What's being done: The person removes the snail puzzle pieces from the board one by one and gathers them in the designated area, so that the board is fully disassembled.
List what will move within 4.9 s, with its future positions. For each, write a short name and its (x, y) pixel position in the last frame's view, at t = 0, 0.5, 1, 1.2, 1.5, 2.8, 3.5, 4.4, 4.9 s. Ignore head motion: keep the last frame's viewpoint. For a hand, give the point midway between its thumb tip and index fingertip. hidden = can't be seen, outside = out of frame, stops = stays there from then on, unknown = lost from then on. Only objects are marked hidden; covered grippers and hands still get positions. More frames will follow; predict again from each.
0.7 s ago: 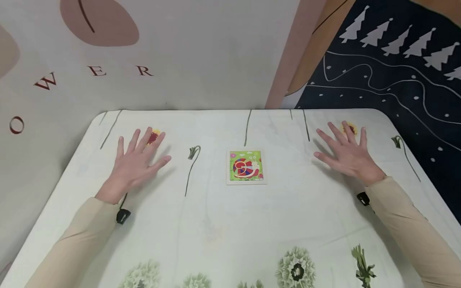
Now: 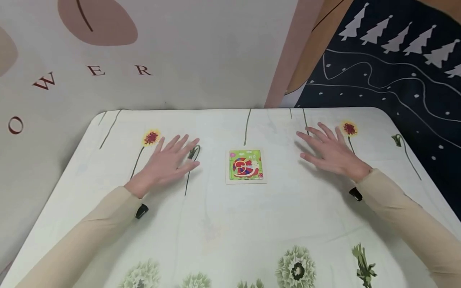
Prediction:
left hand: (191, 151) (214, 160) (229, 165) (231, 169) (230, 171) (230, 172) (230, 172) (231, 171) (232, 168)
right hand: (293, 144) (276, 148) (269, 149) (266, 148) (262, 149) (230, 155) (226, 152) (229, 151) (230, 151)

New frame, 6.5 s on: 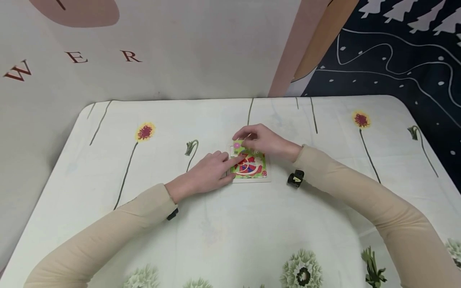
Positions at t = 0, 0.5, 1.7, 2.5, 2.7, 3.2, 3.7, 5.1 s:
green corner puzzle piece with pink flower: (238, 146) (245, 140) (266, 133) (278, 129) stops
right hand: (232, 141) (238, 135) (261, 127) (273, 125) (273, 124) (272, 124) (275, 120) (247, 143)

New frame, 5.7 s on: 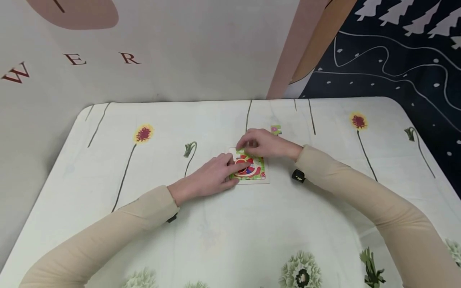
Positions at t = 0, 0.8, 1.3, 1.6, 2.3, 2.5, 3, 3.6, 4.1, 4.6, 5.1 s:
green edge puzzle piece with white and red patches: (244, 152) (245, 152) (245, 151) (245, 151) (246, 151) (245, 151) (245, 150) (255, 146) (269, 144) (281, 139) (287, 136)
right hand: (235, 151) (237, 151) (238, 151) (238, 151) (239, 150) (239, 150) (238, 148) (248, 142) (262, 139) (274, 133) (281, 130)

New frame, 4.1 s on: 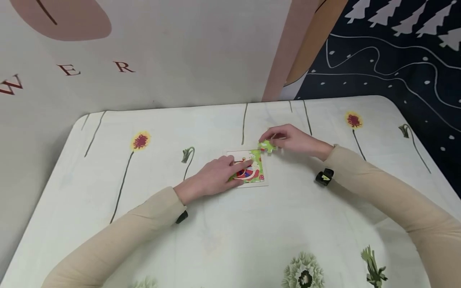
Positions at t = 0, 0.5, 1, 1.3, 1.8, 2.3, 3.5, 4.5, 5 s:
green edge puzzle piece with white and red patches: (267, 146) (278, 141) (284, 138) (287, 135) (285, 132) stops
right hand: (259, 141) (271, 135) (278, 132) (280, 130) (280, 128) (280, 125) (280, 128) (272, 141) (259, 150)

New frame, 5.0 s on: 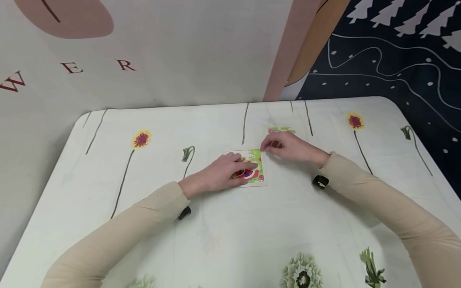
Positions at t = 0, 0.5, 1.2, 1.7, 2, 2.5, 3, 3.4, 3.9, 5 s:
light green corner puzzle piece with white spots: (255, 154) (255, 154) (256, 155) (256, 153) (257, 153) (259, 153) (268, 153) (278, 149) (290, 143) (301, 132)
right hand: (259, 149) (247, 152) (247, 157) (248, 152) (251, 148) (254, 147) (262, 146) (273, 142) (286, 136) (297, 126)

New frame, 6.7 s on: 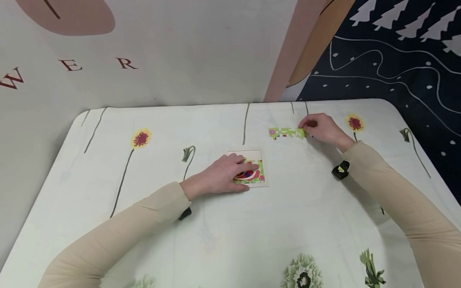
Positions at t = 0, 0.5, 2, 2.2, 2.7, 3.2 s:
right hand: (296, 127) (295, 129) (258, 160) stops

